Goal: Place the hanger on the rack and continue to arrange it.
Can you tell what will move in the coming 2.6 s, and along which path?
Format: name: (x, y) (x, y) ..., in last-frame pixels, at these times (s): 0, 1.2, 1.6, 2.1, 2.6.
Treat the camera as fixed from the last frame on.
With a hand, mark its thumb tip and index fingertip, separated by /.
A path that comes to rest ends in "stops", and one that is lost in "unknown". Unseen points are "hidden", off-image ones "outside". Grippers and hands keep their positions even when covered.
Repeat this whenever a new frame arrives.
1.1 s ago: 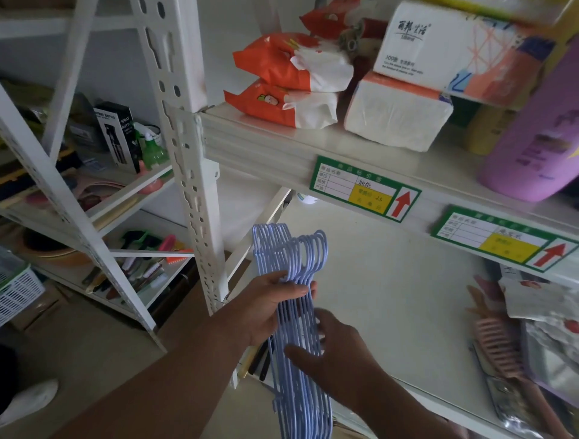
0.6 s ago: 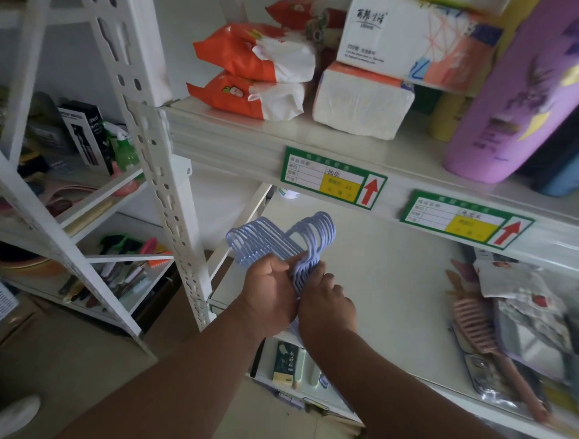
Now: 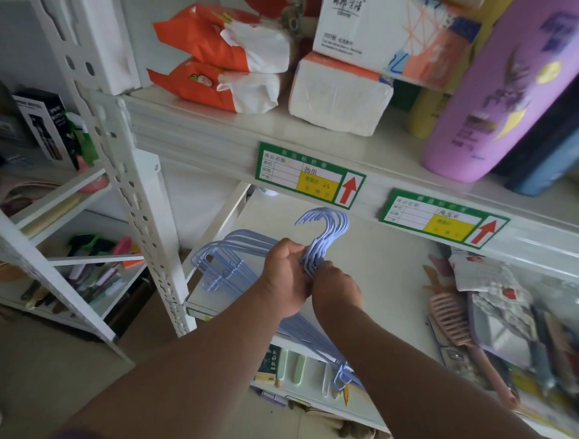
bunch of light blue hangers: (276, 294) (317, 299) stops
left hand: (303, 248)/(326, 247) (290, 300)/(293, 304) (288, 304)/(290, 307) (280, 302)/(281, 307) (281, 307)/(280, 306)
right hand: (327, 278)/(325, 276) (347, 285)/(343, 278) (351, 292)/(347, 285) stops

